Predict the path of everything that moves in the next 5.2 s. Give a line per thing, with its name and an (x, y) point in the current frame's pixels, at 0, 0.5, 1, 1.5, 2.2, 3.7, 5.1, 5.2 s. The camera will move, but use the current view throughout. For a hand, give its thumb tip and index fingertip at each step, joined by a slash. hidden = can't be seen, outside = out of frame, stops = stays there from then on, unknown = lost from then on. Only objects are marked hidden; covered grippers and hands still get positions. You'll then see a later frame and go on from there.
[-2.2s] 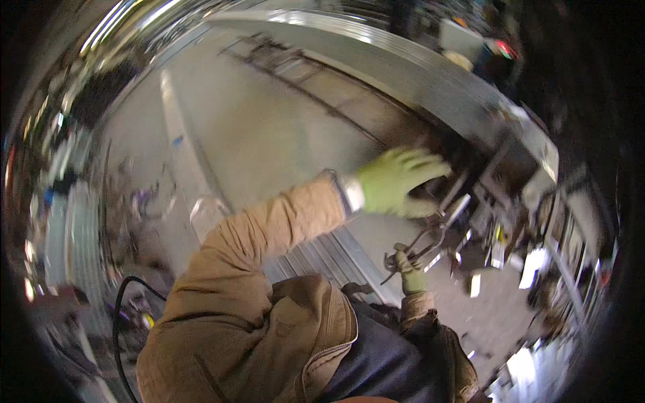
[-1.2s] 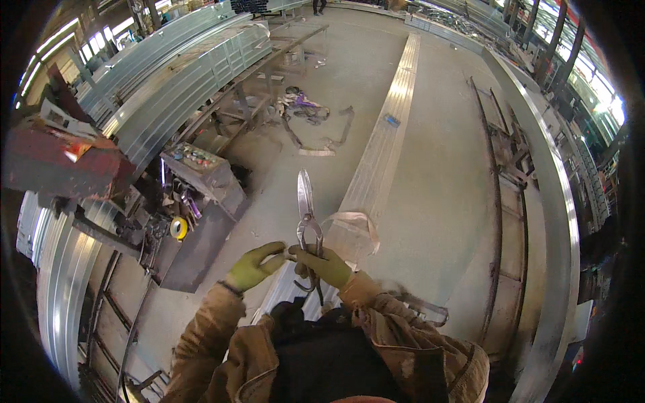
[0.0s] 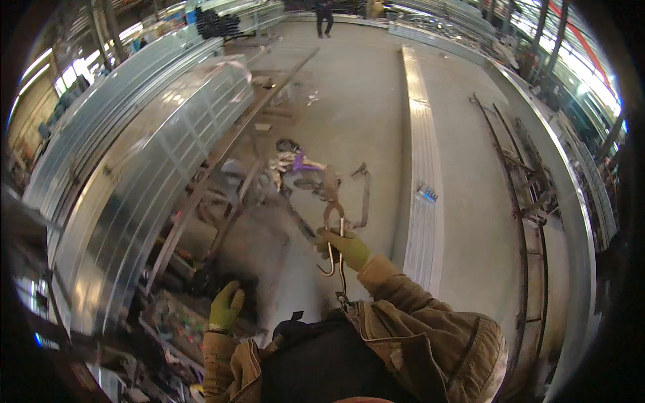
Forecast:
large metal tin snips: (334, 210) (334, 147) (313, 117) (301, 91) (240, 92) (357, 94) (337, 89) (329, 87)
left hand: (239, 293)/(236, 285) (155, 165)/(143, 153) (142, 157)/(133, 152) (126, 179)/(126, 176) (174, 111)/(172, 103) (244, 64)/(239, 58) (293, 101)/(289, 102) (288, 98)/(283, 99)
right hand: (325, 233)/(321, 236) (321, 160)/(320, 166) (304, 126)/(303, 133) (295, 103)/(293, 107) (233, 110)/(232, 111) (348, 97)/(348, 101) (339, 93)/(340, 97) (332, 91)/(332, 95)

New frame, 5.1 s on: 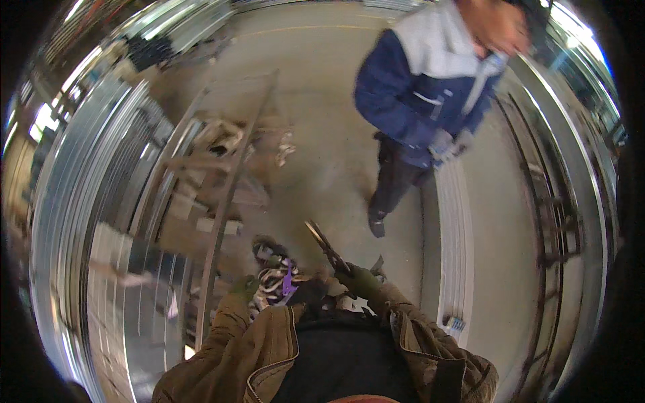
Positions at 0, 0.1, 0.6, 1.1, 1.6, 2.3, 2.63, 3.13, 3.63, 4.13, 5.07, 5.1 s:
large metal tin snips: (331, 254) (314, 257) (180, 286) (125, 371) (117, 370) (111, 360) (107, 360) (109, 357) (110, 357) (104, 353) (133, 326) (133, 320)
flat steel packing strap: (105, 323) (105, 323) (105, 323) (105, 323) (105, 323) (105, 323) (105, 323) (105, 323) (105, 323) (105, 323) (156, 336) (156, 332)
bent sheet metal corner protector: hidden hidden hidden hidden hidden hidden hidden hidden hidden (101, 341) (121, 335) (122, 332)
left hand: (258, 284)/(252, 275) (247, 290)/(239, 281) (206, 330)/(182, 314) (146, 400)/(135, 393) (123, 390)/(120, 383) (111, 374)/(108, 367) (115, 379)/(107, 368) (121, 388)/(108, 374) (126, 388)/(112, 377) (122, 382)/(109, 373) (141, 342)/(125, 318) (145, 342)/(129, 318)
right hand: (337, 276)/(338, 270) (322, 279)/(322, 274) (191, 311)/(189, 306) (137, 383)/(136, 385) (124, 375)/(121, 376) (119, 362)/(116, 360) (112, 365)/(110, 363) (126, 360)/(124, 361) (128, 364)/(125, 359) (118, 365)/(118, 361) (136, 342)/(144, 337) (134, 334)/(142, 329)

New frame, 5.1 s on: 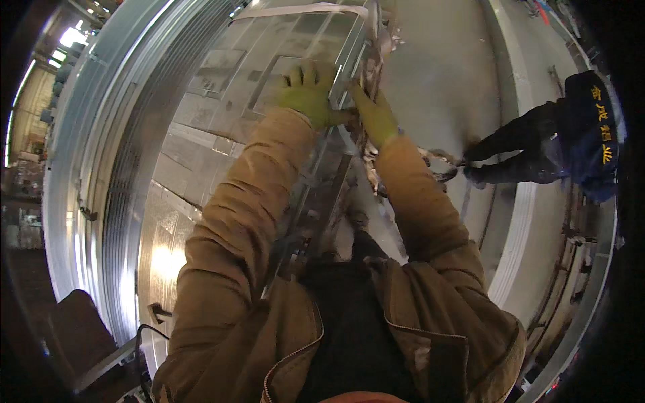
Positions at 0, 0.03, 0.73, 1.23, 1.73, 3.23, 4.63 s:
large metal tin snips: (371, 60) (369, 56) (386, 76) (442, 89) (606, 226) (587, 174) (453, 141)
flat steel packing strap: (343, 113) (340, 109) (325, 111) (374, 120) (416, 213) (524, 131) hidden
bent sheet metal corner protector: (317, 81) (318, 79) (326, 83) (384, 105) (568, 174) (560, 156) (459, 106)
left hand: (330, 109)/(322, 68) (332, 112)/(326, 71) (332, 122)/(308, 82) (377, 138)/(373, 111) (579, 227)/(584, 206) (519, 109)/(503, 89) outside
right hand: (356, 88)/(353, 94) (353, 79)/(349, 85) (364, 105)/(356, 101) (409, 138)/(406, 125) (570, 231)/(577, 221) (574, 174)/(569, 166) (443, 172)/(440, 171)

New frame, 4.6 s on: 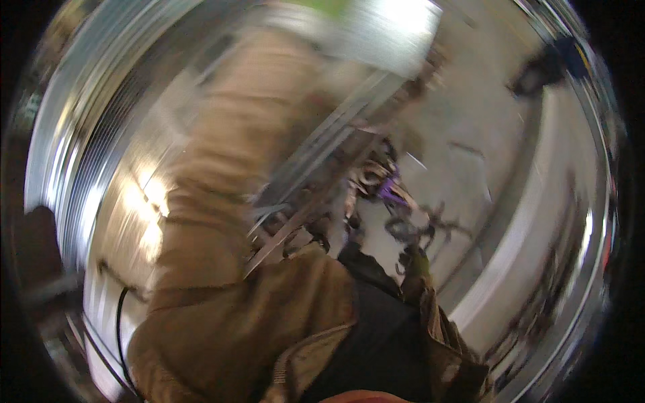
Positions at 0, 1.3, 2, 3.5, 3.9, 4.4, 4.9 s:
large metal tin snips: (435, 224) (194, 256) (181, 240) (275, 199) (275, 142) (272, 155) (279, 170)
flat steel packing strap: (209, 136) (209, 136) (209, 136) (209, 136) (192, 91) (203, 105) (202, 104)
bent sheet metal corner protector: (388, 35) (518, 114) stops
bent sheet metal corner protector: hidden (257, 158) (257, 158) (257, 158) (257, 158) (257, 158) (259, 172)
bent sheet metal corner protector: hidden (119, 189) (119, 189) (119, 189) (119, 189) (119, 189) (172, 98)
left hand: outside (183, 285)/(187, 271) (167, 244)/(167, 230) (208, 256)/(186, 219) (162, 109)/(151, 91) (172, 87)/(171, 80) (181, 77)/(186, 75)
right hand: (409, 248)/(408, 245) (210, 264)/(200, 255) (180, 238)/(170, 224) (272, 241)/(286, 236) (264, 191)/(277, 174) (261, 202)/(275, 184) (274, 203)/(286, 188)

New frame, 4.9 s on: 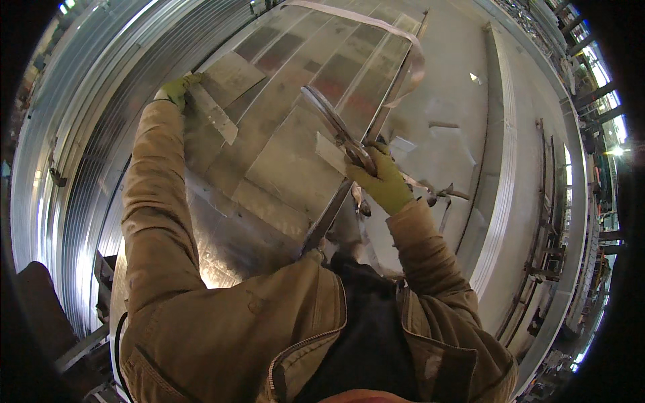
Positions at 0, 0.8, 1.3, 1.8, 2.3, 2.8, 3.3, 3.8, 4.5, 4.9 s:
large metal tin snips: (348, 141) (499, 199) (492, 181) (509, 197) (497, 169) (384, 190) (294, 316) (267, 307) (250, 289) (248, 282)
flat steel packing strap: (214, 113) (156, 97) (224, 97) (361, 118) (495, 165) hidden hidden hidden hidden hidden
bent sheet metal corner protector: (302, 161) (451, 186) (455, 156) (419, 139) stops
bent sheet metal corner protector: (232, 79) (196, 62) (291, 63) (411, 89) (496, 128) hidden hidden hidden hidden hidden
left hand: (194, 82)/(196, 83) (134, 59)/(141, 62) unknown
right hand: (351, 170)/(354, 158) (475, 205)/(476, 203) (476, 179)/(475, 181) (496, 193)/(494, 194) (486, 171)/(483, 171) (392, 206)/(376, 209) (299, 310)/(284, 312) (264, 317)/(246, 307) (270, 291)/(248, 283) (282, 282)/(263, 275)

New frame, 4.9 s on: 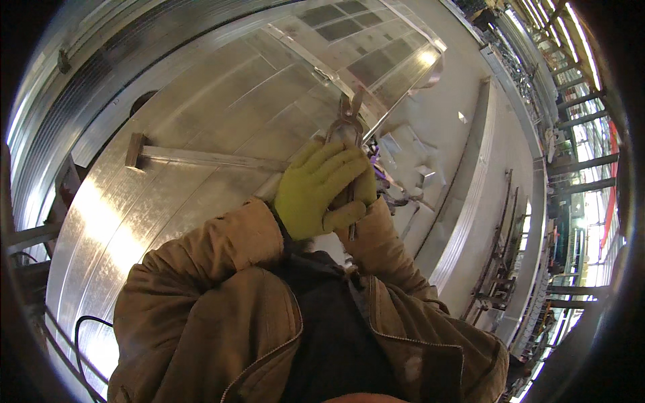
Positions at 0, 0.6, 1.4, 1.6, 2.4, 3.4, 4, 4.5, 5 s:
large metal tin snips: (346, 127) (352, 128) (382, 125) (408, 136) (405, 137) (440, 140) (551, 219) hidden hidden
flat steel packing strap: (321, 69) (321, 69) (321, 69) (378, 137) (364, 148) (422, 132) (475, 196) (468, 234) (460, 260)
bent sheet metal corner protector: (277, 38) (277, 38) hidden hidden (271, 27) (241, 45) outside (351, 90) (341, 72)
left hand: (356, 204)/(359, 164) (379, 200)/(384, 171) (366, 153)/(363, 121) (317, 101)/(317, 69) (256, 34)/(265, 18) (248, 36)/(244, 38) outside (327, 165)/(349, 129) (311, 138)/(338, 117)
right hand: (359, 148)/(336, 144) (370, 150)/(348, 152) (369, 162)/(366, 169) (389, 162)/(387, 169) (390, 162)/(383, 156) (422, 147)/(419, 148) (557, 218)/(554, 213) unknown

